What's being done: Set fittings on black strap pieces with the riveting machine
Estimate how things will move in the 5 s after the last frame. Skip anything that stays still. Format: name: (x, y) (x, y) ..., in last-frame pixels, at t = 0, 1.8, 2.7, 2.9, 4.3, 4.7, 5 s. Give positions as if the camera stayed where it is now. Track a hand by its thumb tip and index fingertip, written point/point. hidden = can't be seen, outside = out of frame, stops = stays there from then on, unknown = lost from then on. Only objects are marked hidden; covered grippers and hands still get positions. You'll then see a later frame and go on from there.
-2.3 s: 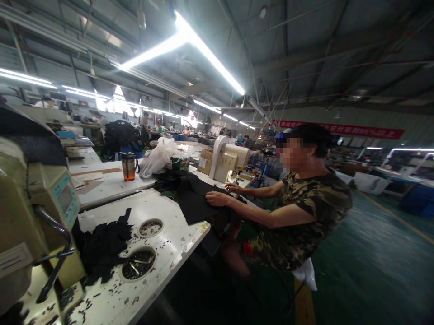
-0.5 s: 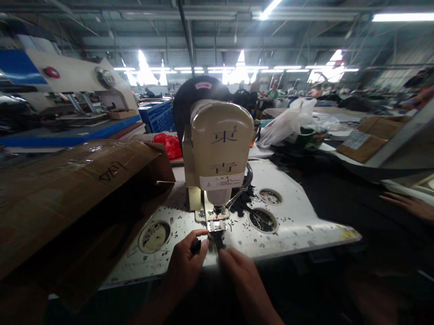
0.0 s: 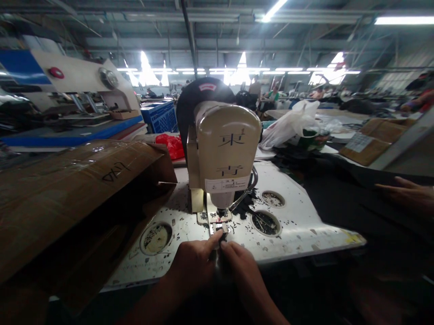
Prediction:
black strap piece: (222, 239) (220, 233) (222, 234) (221, 234) (247, 223) hidden hidden
small bunch of black strap pieces: hidden (212, 300) hidden hidden hidden (207, 318) (212, 296)
left hand: (210, 254)/(221, 231) (212, 306)/(221, 280) (218, 255)/(219, 223) (214, 253)/(220, 221) unknown
right hand: (222, 241)/(222, 256) (219, 238)/(220, 250) (220, 239)/(222, 252) (220, 238)/(221, 250) (248, 221)/(244, 231) (236, 280)/(234, 276) (217, 313)/(217, 312)

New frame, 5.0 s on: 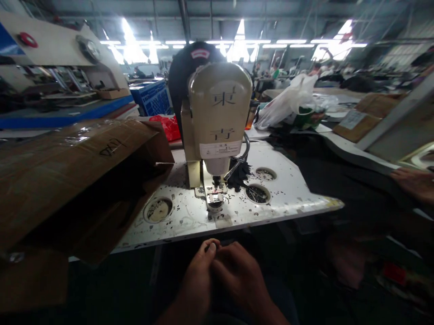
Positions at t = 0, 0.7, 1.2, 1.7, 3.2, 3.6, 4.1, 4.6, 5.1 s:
black strap piece: hidden (219, 250) (218, 217) (219, 207) (241, 195) hidden hidden hidden hidden
black strap piece: hidden hidden hidden hidden hidden hidden (217, 237) (218, 234) (217, 213)
small bunch of black strap pieces: (211, 247) (204, 246) (200, 223) hidden hidden hidden hidden hidden hidden
left hand: (216, 242)/(217, 242) (218, 237)/(217, 244) (212, 215)/(212, 212) (214, 217)/(219, 198) unknown
right hand: (215, 260)/(215, 260) (223, 248)/(227, 260) (220, 220)/(220, 234) (219, 205)/(221, 217) (241, 198)/(240, 212) (239, 211)/(237, 209) (215, 248)/(212, 255) (213, 241)/(215, 251) (216, 218)/(220, 232)

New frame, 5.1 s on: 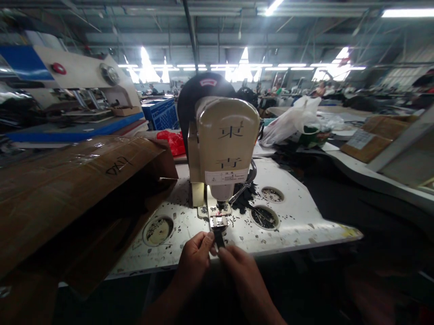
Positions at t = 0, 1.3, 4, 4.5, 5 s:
black strap piece: (219, 240) (223, 228) hidden hidden hidden
left hand: (213, 232)/(214, 248) (216, 242)/(220, 218) unknown
right hand: (219, 247)/(222, 263) (219, 229)/(221, 241) unknown

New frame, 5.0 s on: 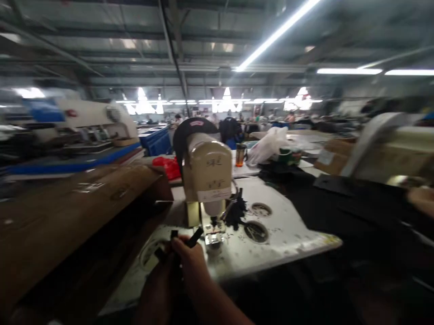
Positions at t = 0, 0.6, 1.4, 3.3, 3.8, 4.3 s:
bunch of black strap pieces: (178, 246) (171, 239) (148, 241) hidden hidden (214, 272)
right hand: (169, 239)/(170, 246) (164, 226)/(169, 232) (150, 240)/(148, 229) unknown

